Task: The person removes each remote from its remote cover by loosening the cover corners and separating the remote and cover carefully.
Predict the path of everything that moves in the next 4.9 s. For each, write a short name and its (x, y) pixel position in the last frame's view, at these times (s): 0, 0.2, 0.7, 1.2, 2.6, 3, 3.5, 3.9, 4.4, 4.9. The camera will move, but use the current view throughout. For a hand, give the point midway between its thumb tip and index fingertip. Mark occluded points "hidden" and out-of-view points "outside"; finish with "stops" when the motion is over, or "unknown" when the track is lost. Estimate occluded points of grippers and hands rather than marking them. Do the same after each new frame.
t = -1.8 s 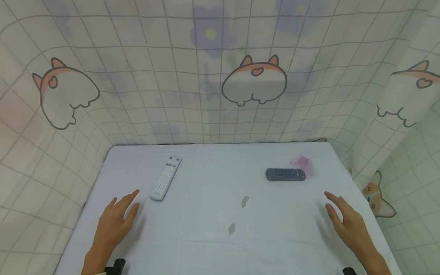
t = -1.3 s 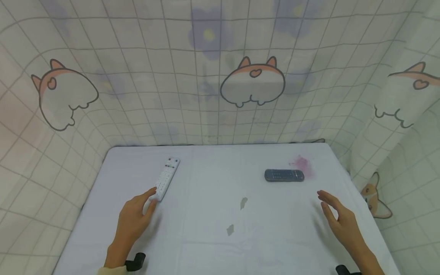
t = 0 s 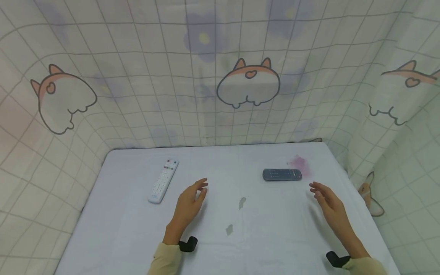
black remote control: (282, 175) (282, 175) (282, 175) (282, 175) (282, 175) (282, 175) (281, 175) (277, 178) (270, 181) (263, 185)
translucent gray-blue remote cover: (282, 175) (282, 175) (282, 175) (282, 175) (282, 175) (282, 175) (281, 175) (277, 178) (270, 181) (263, 185)
left hand: (207, 182) (212, 181) (226, 177) (240, 176) (260, 171) (264, 170) (262, 172) (259, 171) (254, 175) (246, 179)
right hand: (309, 186) (309, 184) (308, 181) (306, 177) (302, 172) (300, 171) (296, 172) (293, 175) (284, 181) (274, 186)

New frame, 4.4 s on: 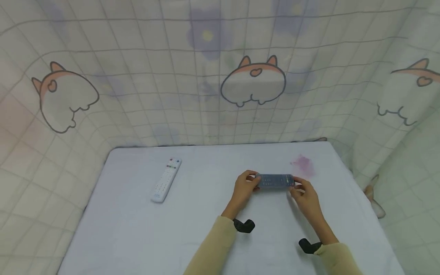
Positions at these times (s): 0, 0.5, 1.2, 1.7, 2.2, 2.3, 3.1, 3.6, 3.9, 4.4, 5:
black remote control: (274, 182) (267, 186) (253, 195) (248, 200) (246, 201) (246, 201) (243, 198) (244, 200) (242, 201) stops
translucent gray-blue remote cover: (274, 182) (267, 186) (253, 195) (248, 200) (246, 201) (246, 201) (247, 204) (245, 207) (243, 209) (241, 211) (238, 211)
left hand: (257, 175) (250, 180) (236, 190) (232, 192) (232, 191) (232, 190) (235, 185) (236, 185) (237, 186) stops
right hand: (288, 181) (277, 186) (265, 193) (259, 199) (256, 201) (256, 202) (248, 205) (247, 208) (244, 210) (244, 207) (244, 190)

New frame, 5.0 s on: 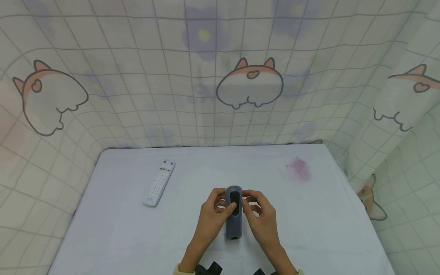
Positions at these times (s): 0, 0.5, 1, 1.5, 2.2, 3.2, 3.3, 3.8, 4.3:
translucent gray-blue remote cover: (234, 218) (232, 217) (231, 216) (231, 217) (230, 217) (229, 222) (229, 222) (228, 224) (227, 226)
left hand: (233, 195) (233, 195) (234, 195) (234, 195) (233, 195) (231, 200) (231, 200) (230, 202) (229, 203)

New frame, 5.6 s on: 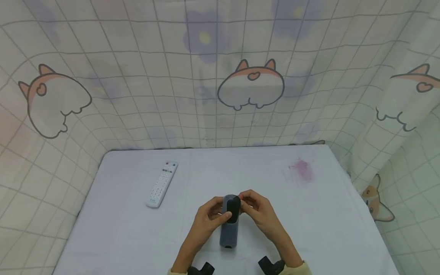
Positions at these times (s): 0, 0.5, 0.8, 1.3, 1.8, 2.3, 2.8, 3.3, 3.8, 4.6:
black remote control: (232, 214) (230, 209) (229, 207) (228, 201) (230, 201) (230, 201) (230, 203) stops
translucent gray-blue remote cover: (230, 227) (230, 222) (229, 220) (229, 214) (230, 214) (231, 214) (230, 215) (229, 217) stops
left hand: (231, 204) (229, 199) (227, 197) (225, 191) (224, 187) (221, 189) (219, 190) (216, 191) stops
right hand: (236, 199) (235, 199) (234, 203) (232, 204) (233, 203) (233, 203) (232, 204) stops

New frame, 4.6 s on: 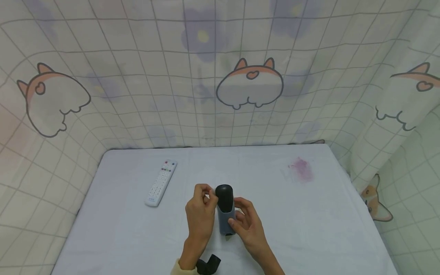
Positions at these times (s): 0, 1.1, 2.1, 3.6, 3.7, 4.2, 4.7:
black remote control: (225, 204) (228, 207) (230, 212) stops
translucent gray-blue remote cover: (226, 218) (228, 217) (229, 220) (233, 225) (233, 224) (230, 219) (231, 219)
left hand: (212, 189) (218, 196) (222, 201) (224, 200) stops
right hand: (230, 206) (235, 197) (233, 202) stops

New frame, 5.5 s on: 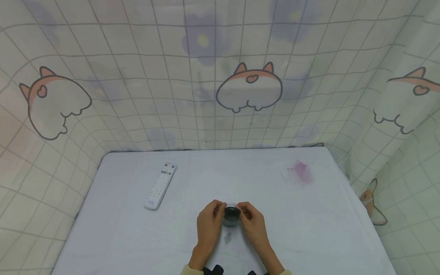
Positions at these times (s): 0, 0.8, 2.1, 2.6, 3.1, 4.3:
left hand: (225, 203) (224, 205) (224, 208) (224, 210) (222, 208) (229, 213)

